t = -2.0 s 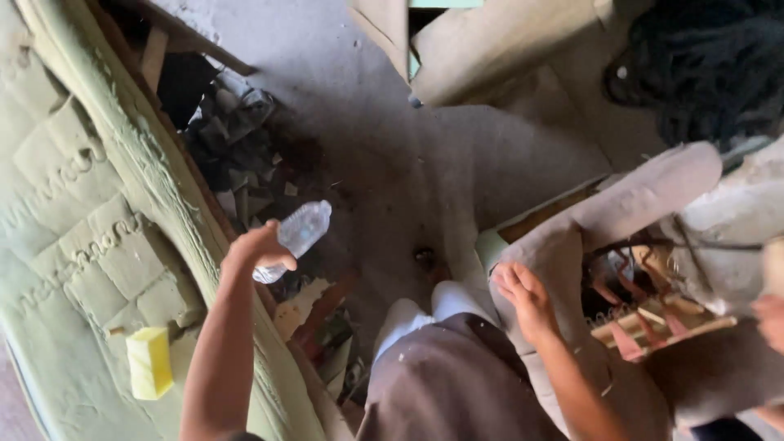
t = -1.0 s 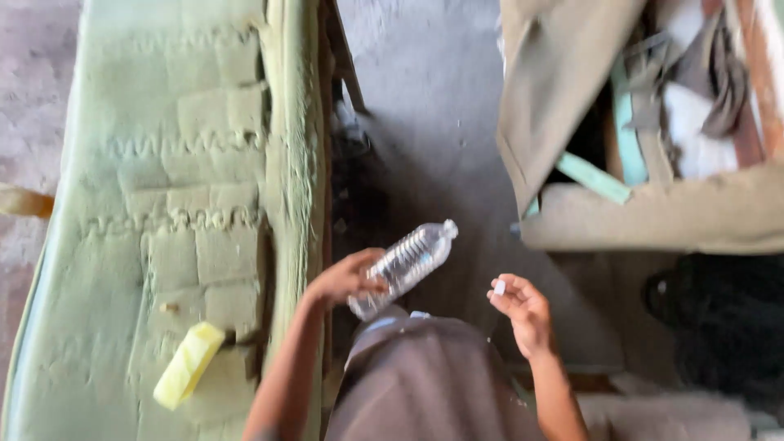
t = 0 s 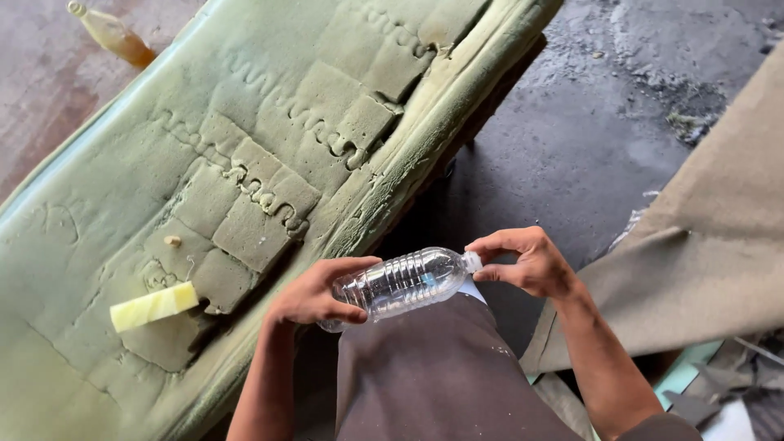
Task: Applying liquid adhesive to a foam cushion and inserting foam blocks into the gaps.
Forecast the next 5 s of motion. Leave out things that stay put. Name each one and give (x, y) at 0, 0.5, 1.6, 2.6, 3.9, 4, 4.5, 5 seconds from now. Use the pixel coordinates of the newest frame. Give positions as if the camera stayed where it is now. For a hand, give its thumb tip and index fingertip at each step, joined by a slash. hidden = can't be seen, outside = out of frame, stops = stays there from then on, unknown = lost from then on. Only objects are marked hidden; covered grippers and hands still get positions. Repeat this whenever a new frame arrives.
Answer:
clear plastic bottle: (398, 285) (348, 249) (406, 91) (322, 96) (322, 134) (323, 135) (316, 132) (313, 131)
small white bottle cap: (472, 261) (462, 167) hidden hidden hidden hidden hidden hidden
glass bottle of yellow adhesive: (116, 37) (116, 37) (131, 39) (151, 72) (114, 76) (117, 75) (80, 47) (8, 7)
left hand: (372, 326)/(382, 262) (366, 294)/(337, 256) (165, 48)/(126, 42) (167, 123)/(119, 52) (102, 118)/(120, 46) (101, 117)/(122, 46) (80, 59)/(102, 27) (79, 21)/outside
right hand: (473, 278)/(469, 251) (462, 188)/(460, 160) (360, 108)/(370, 70) (344, 135)/(321, 86) (347, 173)/(322, 118) (347, 173)/(321, 119) (338, 174)/(325, 124) (334, 173)/(318, 119)

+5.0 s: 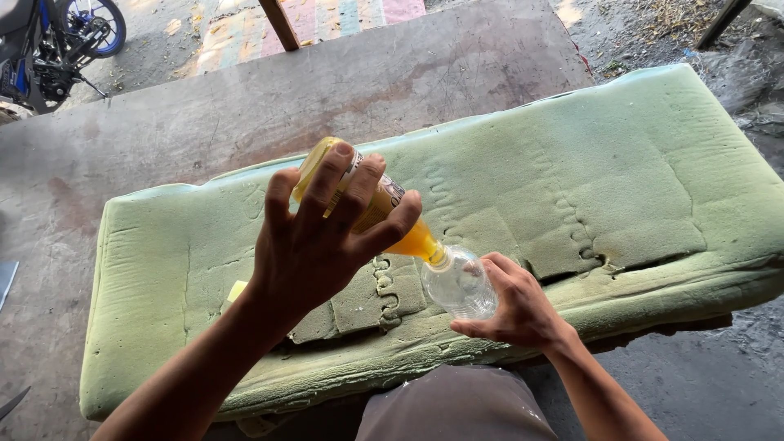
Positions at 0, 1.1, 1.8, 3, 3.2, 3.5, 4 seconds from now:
glass bottle of yellow adhesive: (368, 205) (386, 199) (386, 198) (391, 192) stops
left hand: (385, 193)/(407, 197) (415, 198)/(437, 205) (411, 197)/(439, 207) (419, 198)/(456, 208) stops

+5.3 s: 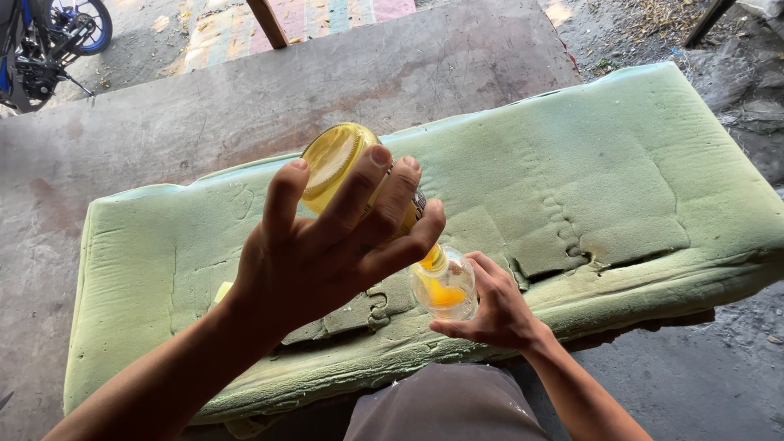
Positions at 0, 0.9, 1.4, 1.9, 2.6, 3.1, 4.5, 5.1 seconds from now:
left hand: (389, 200)/(426, 208) (387, 204)/(424, 209) (385, 201)/(424, 209) (386, 201)/(425, 208) (387, 201)/(427, 209) (388, 202)/(429, 209) (401, 208)/(430, 213) (407, 206)/(437, 214)

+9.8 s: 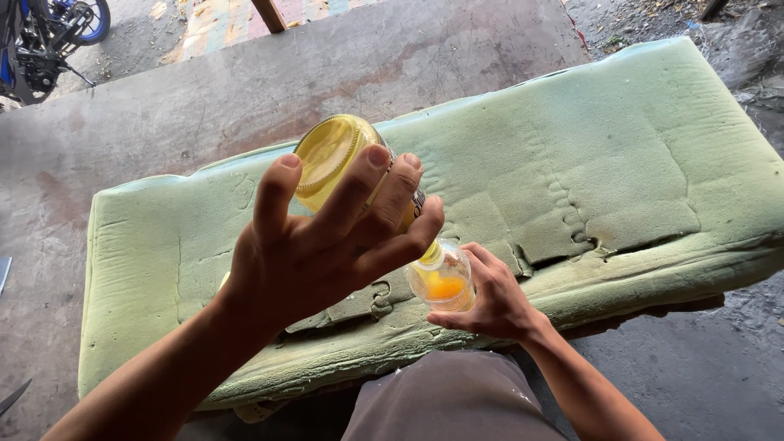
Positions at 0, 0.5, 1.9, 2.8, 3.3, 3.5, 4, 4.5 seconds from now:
clear plastic bottle: (441, 278) (440, 277) (436, 277) (420, 301) (426, 320) (427, 323) (426, 321) (418, 315)
glass bottle of yellow adhesive: (355, 180) (349, 177) (335, 190) (302, 253) (307, 254) (310, 254) (314, 253) (316, 259)
left hand: (389, 193)/(424, 202) (385, 194)/(419, 199) (361, 181)/(384, 187) (286, 252)/(319, 240) (308, 253)/(331, 253) (324, 252)/(331, 253) (332, 246)/(321, 246) (336, 261)/(301, 246)
right hand: (428, 317)/(445, 267) (427, 317)/(442, 263) (422, 316)/(437, 258) (430, 342)/(431, 286) (435, 359)/(434, 306) (436, 364)/(437, 313) (435, 359)/(429, 314) (429, 358)/(432, 305)

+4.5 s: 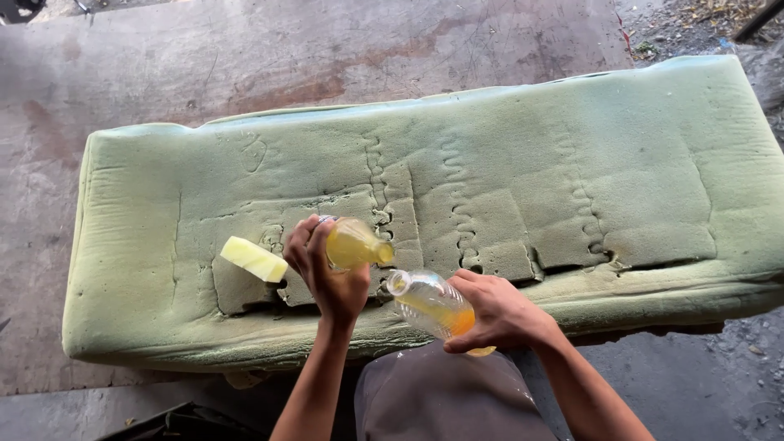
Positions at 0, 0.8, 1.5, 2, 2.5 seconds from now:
clear plastic bottle: (437, 309) (484, 243) hidden hidden (375, 309)
glass bottle of yellow adhesive: (349, 243) (321, 385) (49, 415) (19, 334) (16, 333)
left hand: (360, 244)/(331, 225) (357, 365)/(318, 363) (101, 378)/(61, 408) (72, 323)/(32, 333) (82, 367)/(62, 383)
right hand: (446, 354)/(451, 300) (460, 278)/(473, 232) unknown

